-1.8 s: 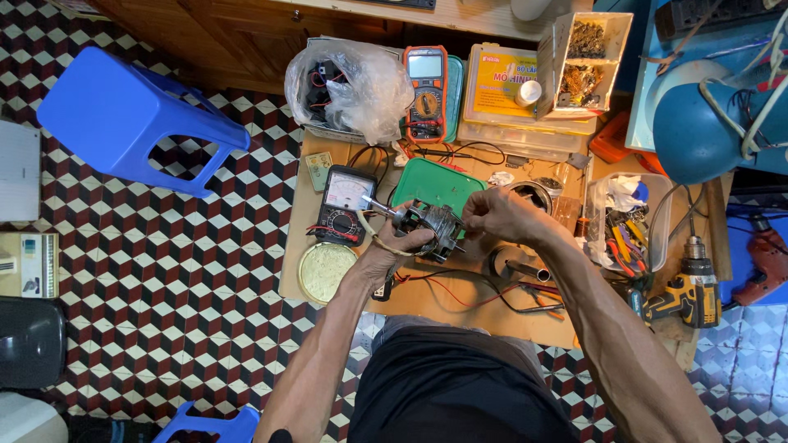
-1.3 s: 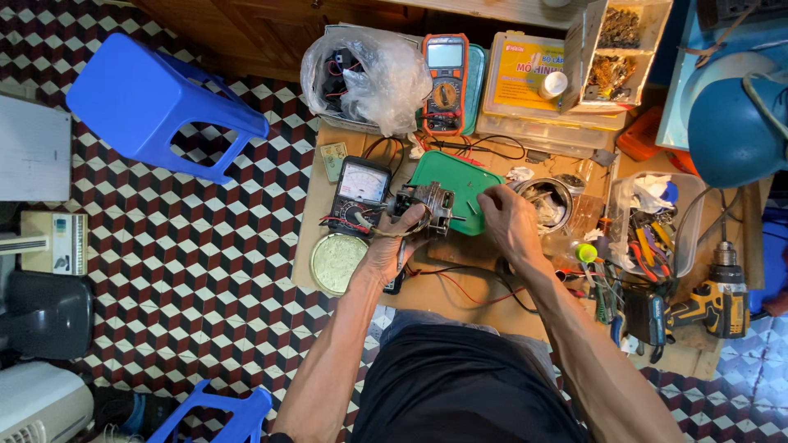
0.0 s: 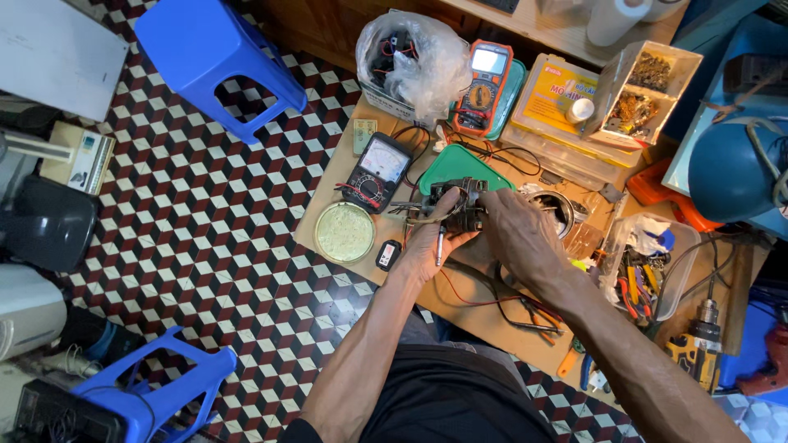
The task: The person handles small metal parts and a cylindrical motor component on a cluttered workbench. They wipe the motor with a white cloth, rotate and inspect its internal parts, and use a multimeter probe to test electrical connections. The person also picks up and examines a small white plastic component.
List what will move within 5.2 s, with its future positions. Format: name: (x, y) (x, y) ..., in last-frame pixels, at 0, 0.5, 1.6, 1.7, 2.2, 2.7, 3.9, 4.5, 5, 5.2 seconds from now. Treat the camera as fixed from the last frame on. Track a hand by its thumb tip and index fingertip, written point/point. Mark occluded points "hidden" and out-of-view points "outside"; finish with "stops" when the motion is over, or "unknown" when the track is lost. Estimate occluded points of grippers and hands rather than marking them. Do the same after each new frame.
electric motor body with shaft and cable: (453, 206) (456, 192) (439, 181) (436, 179) (444, 183) (451, 189) stops
round metal motor end cap: (474, 204) (477, 193) (453, 177) (450, 175) (458, 180) (465, 187) (468, 185) (469, 185) (468, 191) (462, 189)
long thin metal bolt: hidden (482, 190) (483, 207) (483, 202) hidden hidden hidden hidden hidden hidden
left hand: (451, 197)/(459, 195) (459, 180)/(465, 178) (418, 160)/(444, 168) (414, 159)/(444, 164) (423, 165)/(458, 174) (431, 165)/(464, 180) (433, 163)/(464, 176) stops
right hand: (491, 218)/(492, 207) (485, 216)/(488, 204) (474, 212)/(486, 211) (477, 205)/(485, 201) (467, 211)/(477, 204) (477, 217)/(482, 214) (477, 215)/(479, 209) (474, 218)/(479, 212) (477, 222)/(481, 218) (486, 227)/(490, 223)

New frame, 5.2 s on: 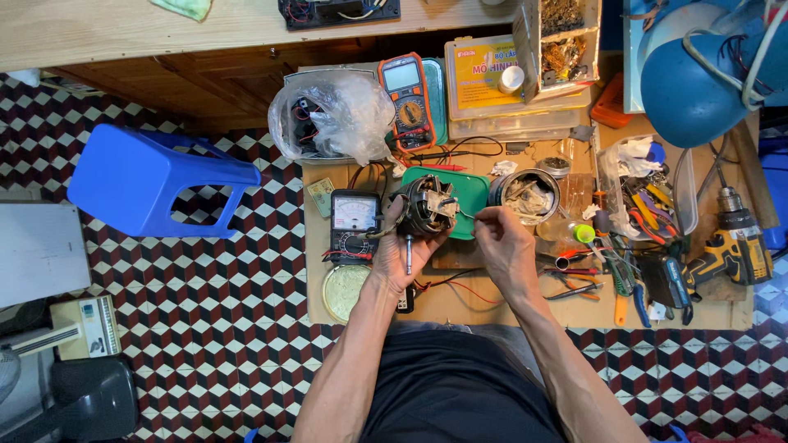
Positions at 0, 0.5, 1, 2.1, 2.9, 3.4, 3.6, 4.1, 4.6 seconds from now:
electric motor body with shaft and cable: (425, 209) (421, 219) (453, 230) (491, 239) (527, 254) (530, 251) (527, 248) (526, 250) (516, 254)
round metal motor end cap: (436, 206) (437, 216) (476, 229) (655, 278) (547, 241) (545, 245) (545, 251) (557, 251) (551, 254)
long thin metal bolt: (467, 215) hidden hidden (458, 197) stops
left hand: (397, 198)/(426, 190) (397, 208)/(427, 199) (437, 216)/(463, 205) (462, 222)/(502, 217) (497, 249)/(528, 230) (504, 245)/(525, 226) (502, 242)/(524, 225) (499, 246)/(519, 228) (487, 250)/(515, 235)
right hand: (478, 225)/(478, 218) (459, 237)/(481, 191) (455, 266)/(484, 198) (706, 280)/(664, 259) (575, 224)/(545, 229) (578, 224)/(545, 231) (583, 232)/(552, 246) (569, 250)/(569, 244) (559, 250)/(566, 244)

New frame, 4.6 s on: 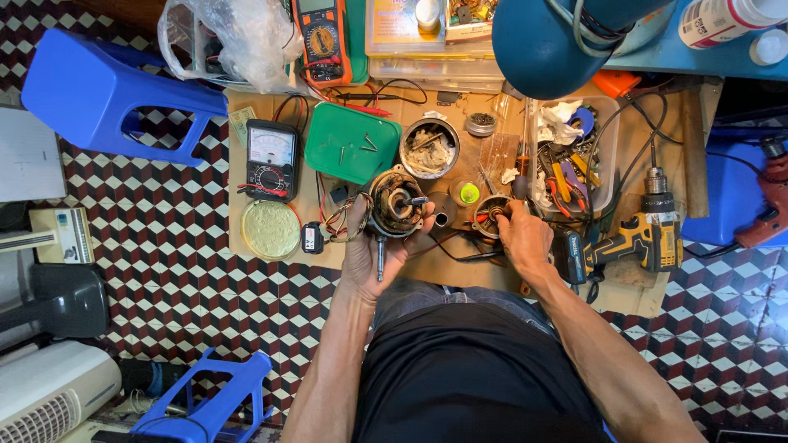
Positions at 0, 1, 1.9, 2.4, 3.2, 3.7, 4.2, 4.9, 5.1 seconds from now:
electric motor body with shaft and cable: (396, 203) (391, 202) (403, 201) (390, 187) (389, 156) (411, 128) (367, 146) (432, 145) (431, 144)
left hand: (359, 195)/(404, 185) (356, 194)/(398, 184) (362, 186)/(403, 173) (346, 174)/(390, 160) (345, 148)/(380, 131) (367, 134)/(396, 119) (328, 151)/(376, 132) (413, 133)/(456, 139) (414, 133)/(453, 140)
right hand: (497, 215)/(509, 210) (499, 216)/(503, 211) (687, 131)/(679, 121) (703, 115)/(691, 111) outside outside (749, 74)/(753, 70) (428, 189)/(456, 99) (430, 184)/(459, 103)

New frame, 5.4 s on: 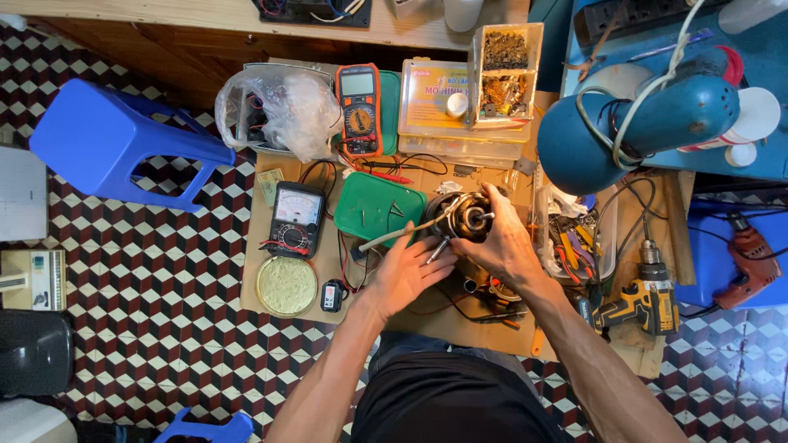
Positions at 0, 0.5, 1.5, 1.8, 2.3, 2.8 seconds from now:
electric motor body with shaft and cable: (464, 217) (461, 214) (489, 221) stops
white plastic jar of small parts: (741, 119) (741, 119) (781, 144) (684, 228) (647, 258) (632, 259)
left hand: (412, 227)/(445, 239) (410, 256)/(421, 264) (645, 190)/(641, 185) (594, 194)/(605, 193) (621, 258)/(614, 238) (612, 257)/(602, 236)
right hand: (456, 243)/(490, 182) (446, 242)/(483, 176) (719, 168)/outside (649, 247)/(706, 203) (619, 285)/(657, 236) (615, 292)/(645, 238)

